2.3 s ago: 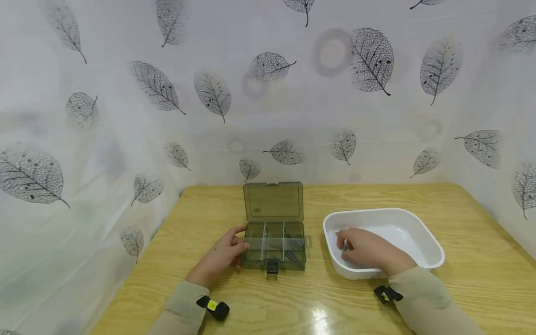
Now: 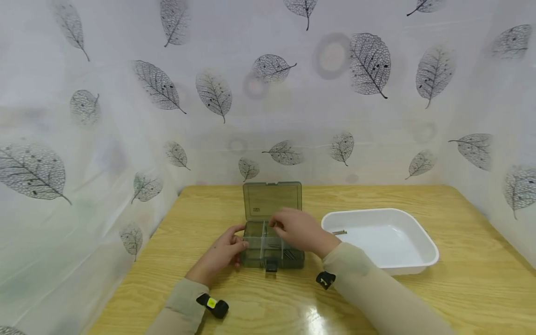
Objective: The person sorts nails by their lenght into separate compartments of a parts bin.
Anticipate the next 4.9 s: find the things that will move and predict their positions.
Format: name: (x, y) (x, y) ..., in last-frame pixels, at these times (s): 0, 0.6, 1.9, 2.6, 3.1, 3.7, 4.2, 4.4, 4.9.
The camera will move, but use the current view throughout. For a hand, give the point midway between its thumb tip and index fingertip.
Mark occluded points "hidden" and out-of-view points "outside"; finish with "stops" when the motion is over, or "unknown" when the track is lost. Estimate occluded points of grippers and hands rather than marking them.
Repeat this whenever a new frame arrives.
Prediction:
small dark metal nail: (270, 226) (251, 223) hidden hidden hidden hidden hidden hidden hidden
small dark metal nail: (339, 234) (339, 234) (339, 234) (339, 234) (344, 240) (339, 247) (345, 256) (345, 254) (341, 241)
right hand: (271, 229) (252, 225) (322, 226) (346, 238) (349, 247) (341, 247) (346, 254) (347, 254) (342, 241)

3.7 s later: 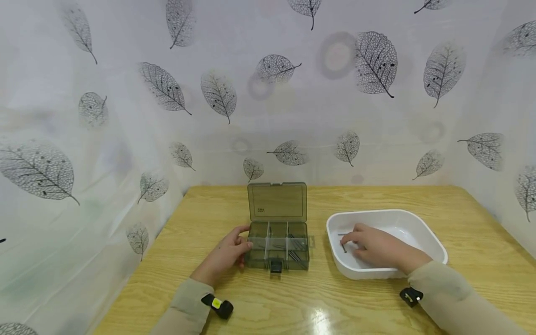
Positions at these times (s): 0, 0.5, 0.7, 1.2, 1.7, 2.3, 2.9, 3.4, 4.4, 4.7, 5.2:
small dark metal nail: (344, 248) (351, 257) (350, 256) (347, 242) (328, 228) (288, 225) (271, 241) (258, 253) stops
right hand: (346, 248) (352, 256) (352, 256) (348, 242) (330, 228) (288, 226) (265, 231) (264, 235) (315, 227) (338, 231) (349, 239)

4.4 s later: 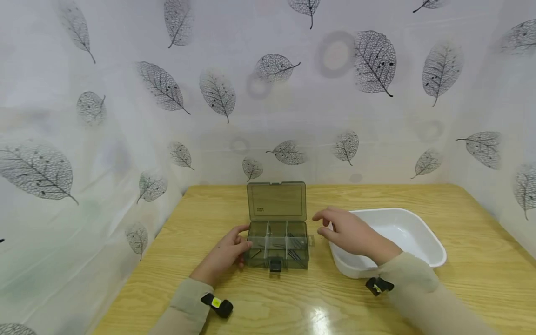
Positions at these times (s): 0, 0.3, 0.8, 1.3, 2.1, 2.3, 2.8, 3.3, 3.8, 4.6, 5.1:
small dark metal nail: (343, 232) (343, 232) (343, 232) (354, 247) (343, 233) (334, 231) (310, 228) (278, 226) (278, 230) (277, 237) (277, 237)
left hand: (251, 233) (250, 233) (251, 233) (250, 233) (250, 234) (251, 233) (251, 233) (251, 234) (250, 234) (247, 227) (243, 189)
right hand: (314, 226) (337, 230) (348, 238) (354, 250) (342, 235) (335, 232) (308, 231) (278, 227) (280, 226) (330, 222) (307, 194)

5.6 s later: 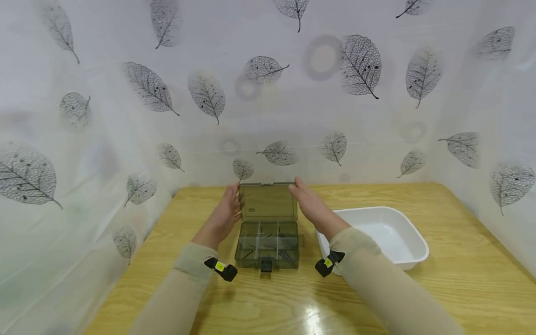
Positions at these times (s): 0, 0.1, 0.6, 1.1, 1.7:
translucent gray parts bin with hinged lid: (268, 234) (268, 234) (268, 236) (266, 247) (268, 249)
left hand: (234, 183) (234, 184) (240, 197) (255, 243) (266, 255)
right hand: (293, 182) (293, 182) (284, 203) (275, 246) (268, 255)

